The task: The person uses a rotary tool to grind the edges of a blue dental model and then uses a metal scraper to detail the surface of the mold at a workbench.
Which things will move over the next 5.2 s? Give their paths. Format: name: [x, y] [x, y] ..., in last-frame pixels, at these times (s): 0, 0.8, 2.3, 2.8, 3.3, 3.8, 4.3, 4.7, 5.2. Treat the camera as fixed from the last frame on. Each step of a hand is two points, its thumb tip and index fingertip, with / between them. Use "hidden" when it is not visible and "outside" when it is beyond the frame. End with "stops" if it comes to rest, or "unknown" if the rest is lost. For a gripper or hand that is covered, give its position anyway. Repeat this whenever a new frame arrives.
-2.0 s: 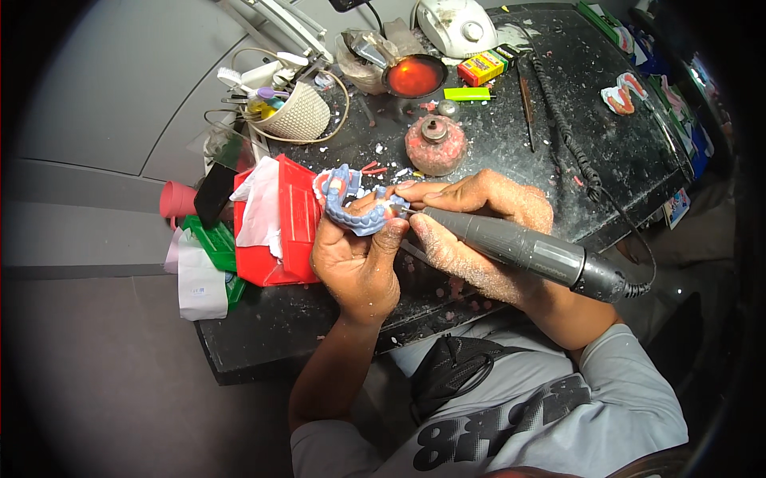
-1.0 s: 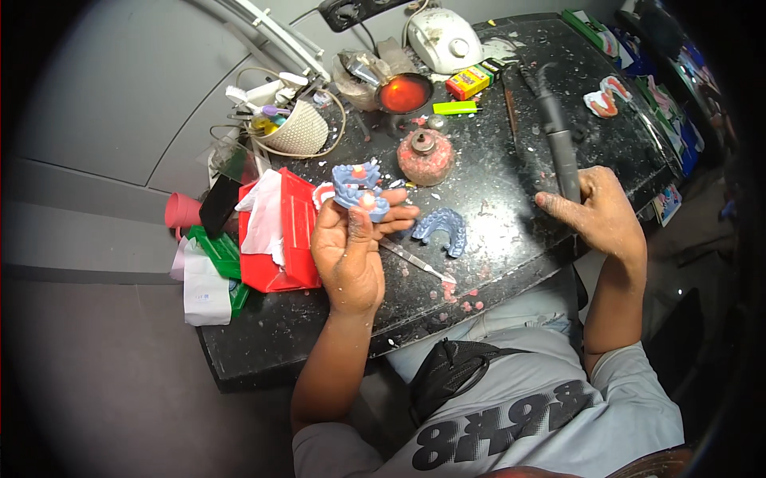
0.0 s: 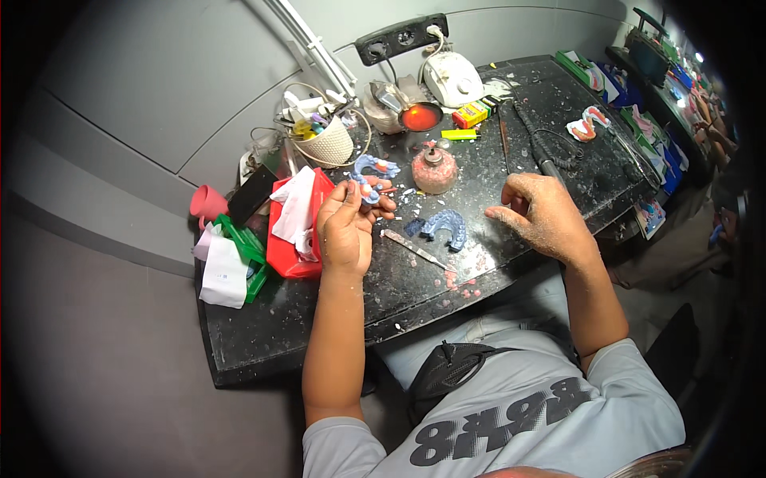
blue dental model with pink wax: [372, 177] [373, 188] [407, 197] [404, 198] [412, 194] [416, 194] [418, 207] [603, 323] hidden
plain blue dental arch model: [444, 226] [444, 226] [427, 192] [424, 194] [426, 187] [428, 187] [435, 199] [669, 275] hidden
left hand: [349, 182]/[371, 184] [344, 182]/[368, 179] [386, 193]/[402, 171] [389, 196]/[401, 170] [406, 207]/[395, 158] [442, 232]/[396, 156] [458, 263]/[399, 163] [634, 425]/[405, 117] unknown
right hand: [492, 216]/[516, 207] [470, 242]/[477, 206] [423, 239]/[422, 160] [421, 242]/[420, 161] [432, 219]/[424, 158] [439, 226]/[426, 158] [450, 244]/[428, 161] [622, 360]/[643, 114] unknown

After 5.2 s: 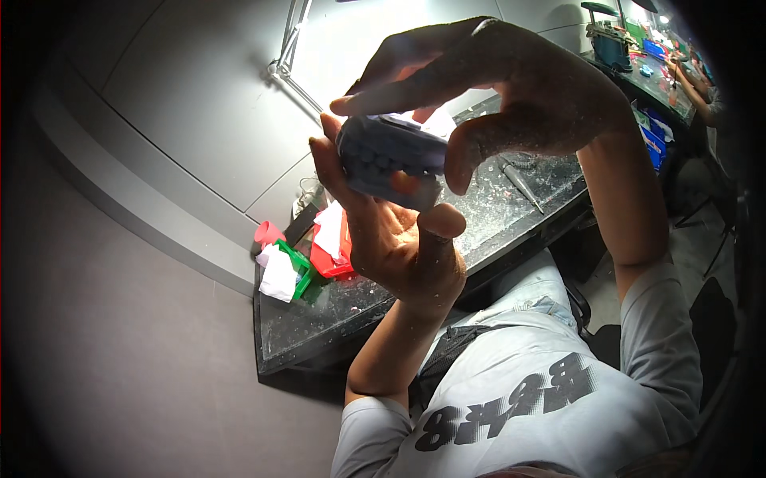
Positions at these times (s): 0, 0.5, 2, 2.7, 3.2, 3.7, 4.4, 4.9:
blue dental model with pink wax: [385, 178] [395, 156] [503, 233] [551, 284] [516, 230] [522, 226] [460, 200] [435, 243]
plain blue dental arch model: [397, 141] [415, 109] [514, 167] [572, 184] [618, 158] [608, 146] [480, 161] [472, 209]
left hand: [463, 224]/[303, 148] [371, 183]/[372, 110] [380, 192]/[480, 128] [365, 202]/[493, 128] [389, 268]/[509, 130] [364, 252]/[501, 116] [395, 194]/[441, 160] [395, 236]/[442, 221]
right hand: [462, 201]/[351, 117] [417, 172]/[391, 92] [505, 189]/[498, 92] [562, 240]/[546, 108] [553, 263]/[538, 107] [549, 265]/[524, 105] [504, 247]/[459, 156] [477, 242]/[477, 208]

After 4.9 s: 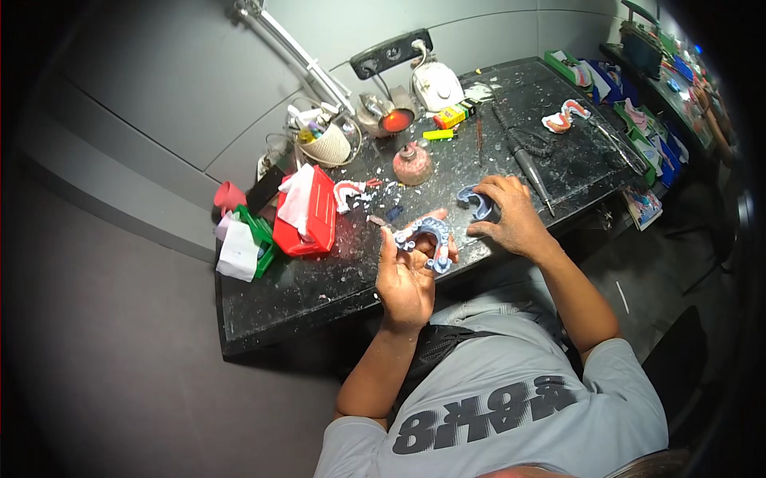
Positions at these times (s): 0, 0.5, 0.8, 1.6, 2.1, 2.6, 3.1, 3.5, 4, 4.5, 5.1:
blue dental model with pink wax: [426, 240] [437, 265] [434, 258] [440, 252] [442, 251] [439, 252] [437, 253] [455, 297] stops
gray rotary tool: [529, 170] [528, 168] [547, 160] [558, 295] [561, 291] [560, 292] [557, 291] [555, 279] [553, 279] [552, 273] [555, 270]
left hand: [377, 228]/[438, 211] [362, 259]/[442, 223] [373, 268]/[433, 219] [409, 277]/[438, 214] [414, 274]/[439, 213] unknown
right hand: [471, 232]/[477, 192] [532, 188]/[550, 186] [551, 176]/[545, 187] [471, 293]/[487, 263] [472, 292]/[488, 263] [471, 292]/[486, 263] [475, 289]/[490, 262] [479, 282]/[487, 257] [475, 287]/[480, 257] [476, 284]/[481, 255] [486, 269]/[496, 253]

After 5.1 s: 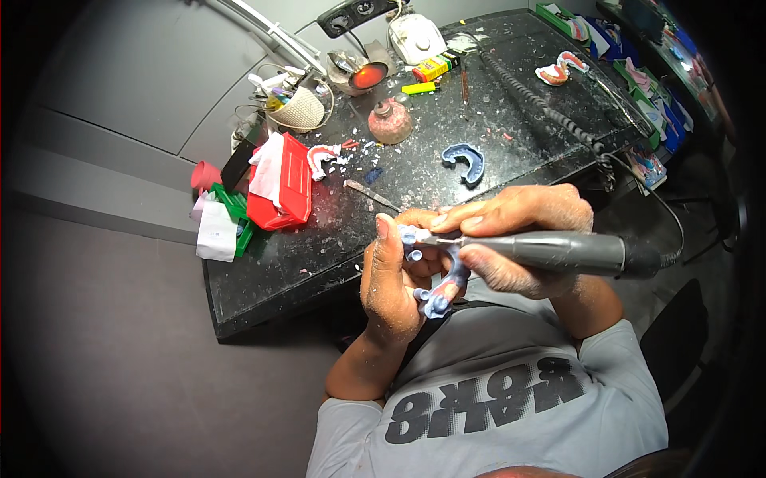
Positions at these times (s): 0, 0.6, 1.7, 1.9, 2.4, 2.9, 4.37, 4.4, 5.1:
blue dental model with pink wax: [438, 271] [371, 205] [335, 263] [344, 276] [365, 274] [368, 271] [328, 271] [329, 268] [348, 281]
gray rotary tool: [557, 251] [516, 111] hidden hidden [510, 127] stops
metal scraper: [375, 196] [375, 196] [375, 196] [375, 196] [375, 196] [375, 196] [375, 196] [375, 196] [390, 175]
white toothbrush: hidden hidden [230, 72] [353, 213] [391, 180] [389, 210] hidden hidden hidden
left hand: [353, 219]/[436, 221] [328, 220]/[361, 186] [277, 257]/[334, 236] [272, 255]/[350, 255] [290, 236]/[383, 261] [294, 236]/[382, 249] [289, 274]/[329, 240] [293, 272]/[333, 237] [382, 275]/[331, 273]
right hand: [472, 245]/[483, 225] [504, 135]/[542, 130] [227, 84]/[245, 83] [348, 235]/[348, 227] [397, 224]/[387, 228] [375, 235]/[387, 224] [392, 158]/[395, 147] [397, 179]/[401, 169] [406, 202]/[411, 204]

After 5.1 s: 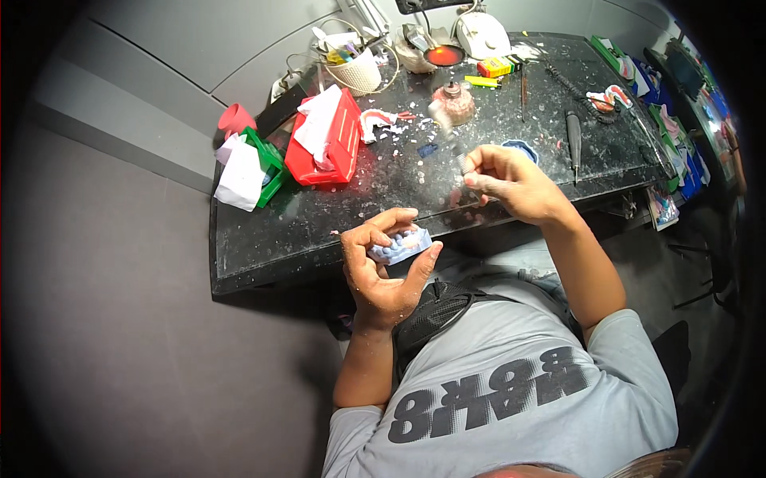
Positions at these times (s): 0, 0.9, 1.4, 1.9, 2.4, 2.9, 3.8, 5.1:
blue dental model with pink wax: [401, 245] [428, 241] [430, 242] [428, 244] [430, 242] [435, 238] [437, 254] [445, 270]
metal scraper: [457, 151] [512, 282] [513, 283] [513, 279] [518, 269] [531, 248] [532, 277] [548, 267]
left hand: [434, 246]/[387, 233] [447, 233]/[432, 218] [446, 236]/[435, 220] [452, 239]/[436, 224] [459, 243]/[438, 223] [466, 245]/[440, 221] [471, 264]/[450, 236] [453, 298]/[454, 263]
right hand: [464, 181]/[467, 184] [467, 271]/[465, 243] [471, 271]/[467, 242] [477, 270]/[473, 241] [473, 256]/[470, 239] [489, 235]/[490, 220] [478, 272]/[478, 255] [494, 282]/[496, 268]

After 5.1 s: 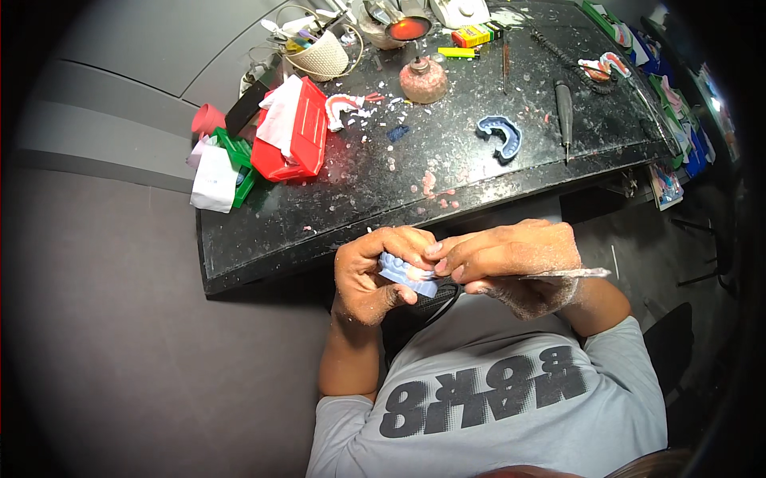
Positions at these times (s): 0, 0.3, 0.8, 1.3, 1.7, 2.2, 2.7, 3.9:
blue dental model with pink wax: [408, 275] [408, 277] [409, 283] [404, 263] [409, 269] [412, 268] [412, 268] [416, 255]
metal scraper: [521, 276] [517, 276] [520, 277] [526, 242] [514, 264] [509, 264] [504, 254] [503, 281]
left hand: [415, 307]/[420, 264] [410, 313]/[420, 267] [403, 316]/[421, 275] [412, 305]/[405, 251] [431, 304]/[413, 252] [433, 304]/[418, 254] [431, 305]/[416, 254] [443, 281]/[418, 221]
right hand: [462, 289]/[461, 274] [458, 290]/[453, 278] [461, 289]/[456, 280] [473, 258]/[472, 243] [457, 279]/[452, 266] [449, 285]/[439, 268] [454, 276]/[444, 266] [456, 276]/[447, 257]

